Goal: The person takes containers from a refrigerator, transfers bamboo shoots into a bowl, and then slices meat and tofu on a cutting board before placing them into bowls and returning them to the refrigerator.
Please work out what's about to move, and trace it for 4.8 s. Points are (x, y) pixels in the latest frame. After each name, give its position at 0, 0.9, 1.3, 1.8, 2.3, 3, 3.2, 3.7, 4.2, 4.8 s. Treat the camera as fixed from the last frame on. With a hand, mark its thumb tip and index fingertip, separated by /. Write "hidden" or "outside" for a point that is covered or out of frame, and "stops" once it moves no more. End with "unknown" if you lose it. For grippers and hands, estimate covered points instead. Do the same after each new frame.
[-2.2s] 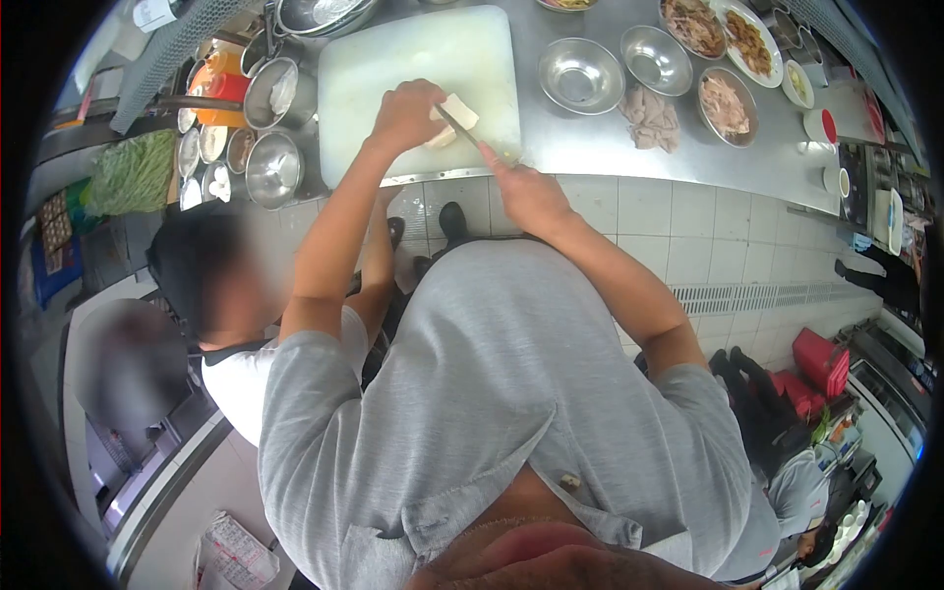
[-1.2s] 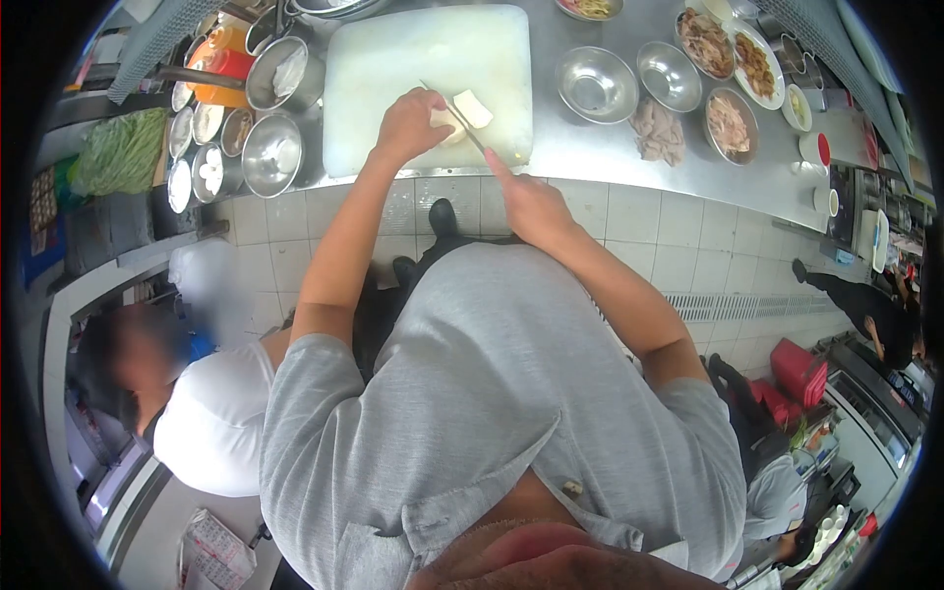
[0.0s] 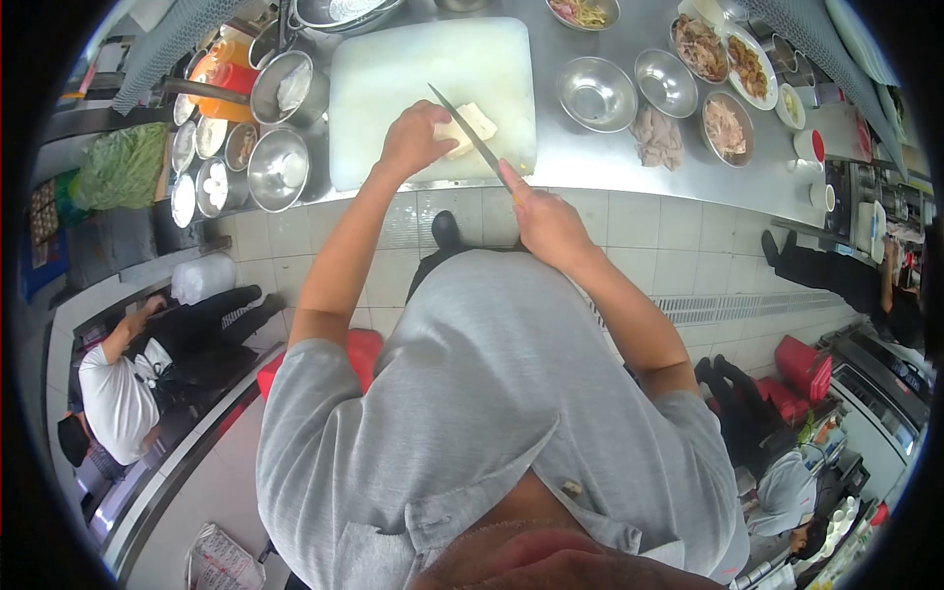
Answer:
knife with yellow handle: (494, 164) (492, 165) (486, 160) (492, 167) (487, 172) (491, 172) (486, 166) (484, 176) stops
right hand: (525, 211)/(508, 162) (513, 193)/(498, 149) (521, 204)/(493, 158) (524, 214)/(502, 164) (526, 228)/(498, 175) (511, 202)/(494, 158) (520, 210)/(493, 164) (519, 222)/(498, 172) (509, 216)/(482, 166) (502, 205)/(486, 162)

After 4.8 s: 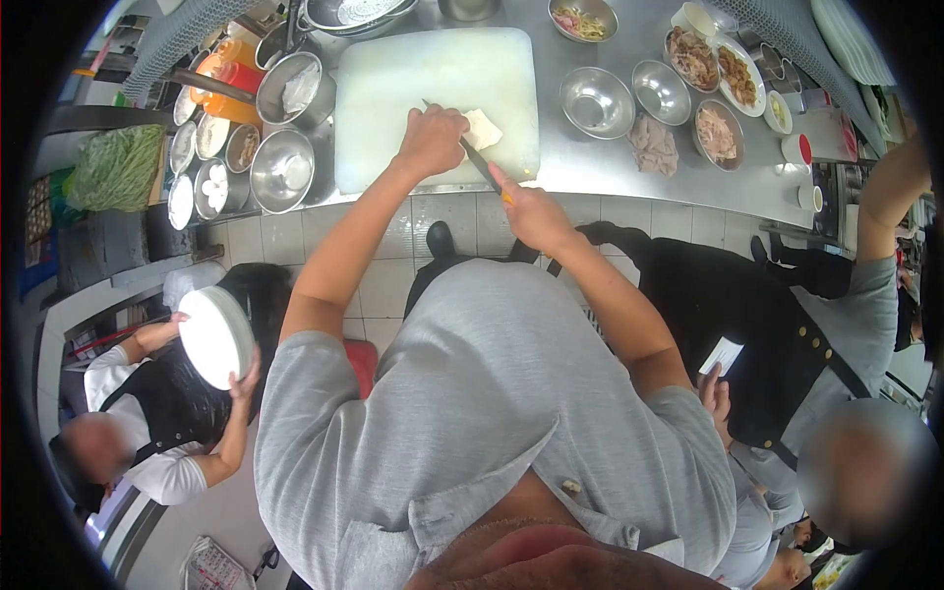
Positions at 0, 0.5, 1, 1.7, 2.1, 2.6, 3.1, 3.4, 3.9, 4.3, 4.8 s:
knife with yellow handle: (488, 174) (490, 172) (485, 175) (487, 170) (486, 169) (499, 166) (517, 172) (509, 181) (492, 183) (478, 177) (482, 176)
left hand: (451, 143)/(461, 134) (446, 153)/(438, 135) (444, 156)/(437, 134) (450, 151)/(461, 137) (436, 135)/(438, 112) (693, 441)/(729, 423) (450, 134)/(439, 123) (448, 154)/(437, 140) (449, 154)/(439, 137) (447, 156)/(436, 138) (448, 152)/(451, 131)
right hand: (510, 207)/(494, 165) (516, 217)/(501, 169) (515, 225)/(488, 175) (514, 210)/(489, 166) (514, 213)/(496, 167) (522, 208)/(509, 163) (539, 208)/(526, 160) (535, 215)/(518, 170) (521, 224)/(504, 180) (507, 214)/(485, 173) (509, 210)/(492, 170)

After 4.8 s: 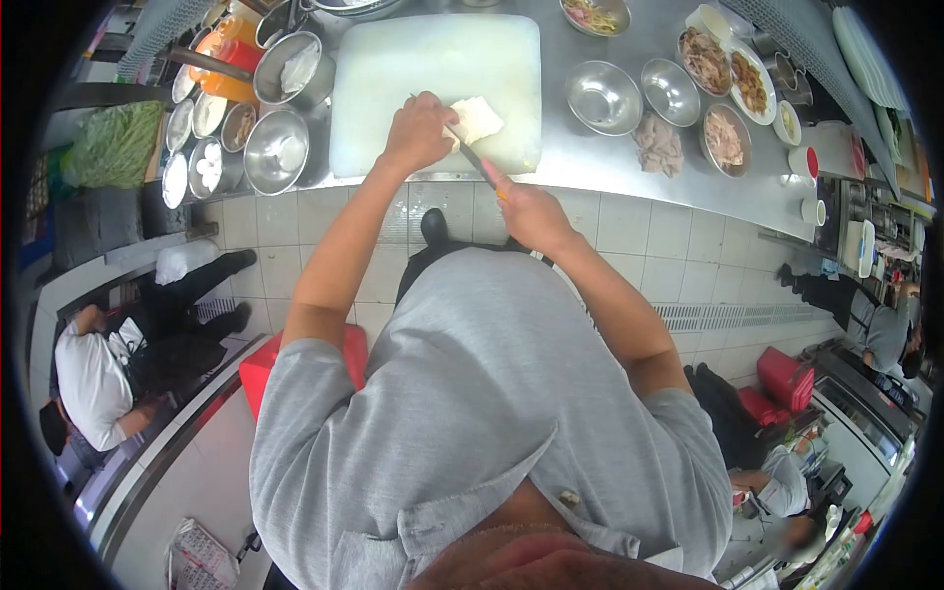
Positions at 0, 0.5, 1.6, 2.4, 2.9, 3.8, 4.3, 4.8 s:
left hand: (446, 140)/(450, 118) (442, 141)/(434, 124) (449, 140)/(439, 121) (439, 153)/(435, 122) (448, 146)/(434, 113) (441, 146)/(430, 126) stops

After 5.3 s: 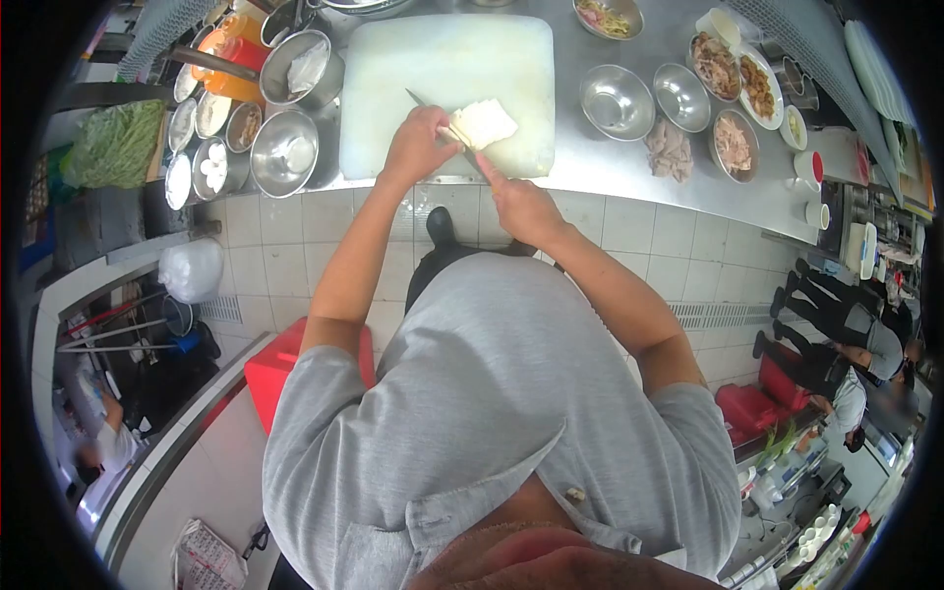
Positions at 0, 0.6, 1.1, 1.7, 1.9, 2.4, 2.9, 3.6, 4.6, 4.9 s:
knife with yellow handle: (476, 162) (480, 166) (485, 159) (538, 145) (537, 143) (533, 144) (529, 143) (527, 146) (520, 151) (521, 152)
left hand: (456, 145)/(444, 126) (456, 142)/(447, 120) (456, 140)/(447, 123) (498, 131)/(493, 99) (496, 125)/(493, 99) (493, 127)/(488, 109) (491, 130)/(483, 113) (482, 132)/(477, 119) stops
right hand: (508, 204)/(484, 157) (502, 200)/(488, 156) (502, 195)/(497, 148) (549, 178)/(548, 137) (551, 179)/(547, 136) (552, 183)/(538, 141) (558, 184)/(537, 141) (548, 186)/(533, 143) (545, 189)/(530, 148) (550, 196)/(531, 150)

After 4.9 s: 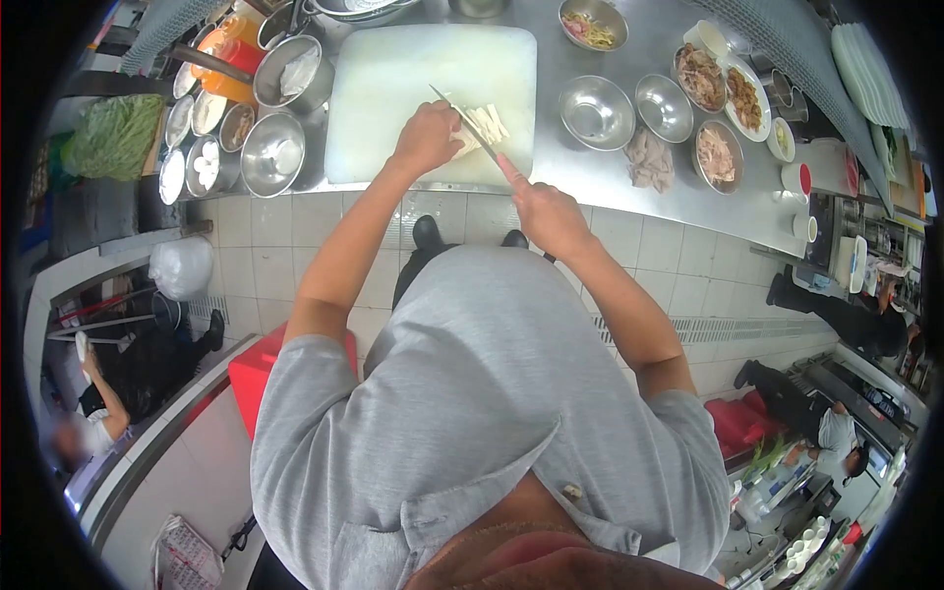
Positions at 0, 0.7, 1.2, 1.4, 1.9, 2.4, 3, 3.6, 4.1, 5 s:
knife with yellow handle: (496, 159) (490, 161) (489, 160) (487, 160) (483, 162) (488, 157) (484, 162) (484, 162) (481, 169) (468, 166)
left hand: (457, 144)/(452, 131) (464, 135)/(462, 126) (450, 143)/(444, 130) (451, 144)/(445, 131) (450, 144)/(445, 130) (444, 143)/(437, 130) (442, 149)/(437, 134) (440, 146)/(433, 132) stops
right hand: (523, 202)/(506, 158) (512, 201)/(500, 157) (511, 201)/(497, 158) (513, 203)/(494, 161) (507, 203)/(492, 160) (508, 198)/(496, 154) (506, 197)/(494, 154) (504, 200)/(493, 156) (498, 199)/(485, 156) (494, 210)/(479, 167)

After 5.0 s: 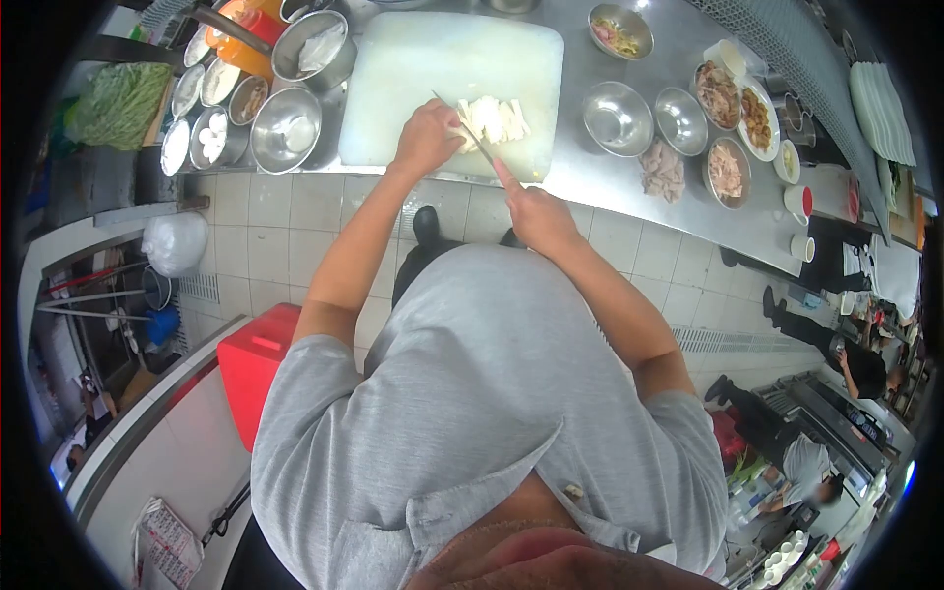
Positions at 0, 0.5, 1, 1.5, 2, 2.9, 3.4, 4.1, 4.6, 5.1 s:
knife with yellow handle: (491, 159) (489, 160) (487, 160) (491, 161) (483, 162) (476, 163) (476, 163) (472, 164) (485, 153) (500, 164)
left hand: (458, 142)/(453, 128) (458, 142)/(449, 129) (452, 142)/(444, 129) (449, 142)/(444, 129) (447, 142)/(441, 131) (444, 142)/(439, 133) (443, 140)/(439, 132) (439, 136)/(436, 138) (433, 133)/(430, 126) (476, 157)/(462, 119)
right hand: (513, 205)/(501, 161) (508, 206)/(498, 161) (509, 204)/(497, 159) (508, 199)/(499, 152) (504, 202)/(493, 158) (495, 205)/(485, 162) (494, 203)/(486, 161) (492, 206)/(484, 160) (523, 201)/(499, 158) (534, 207)/(506, 173)

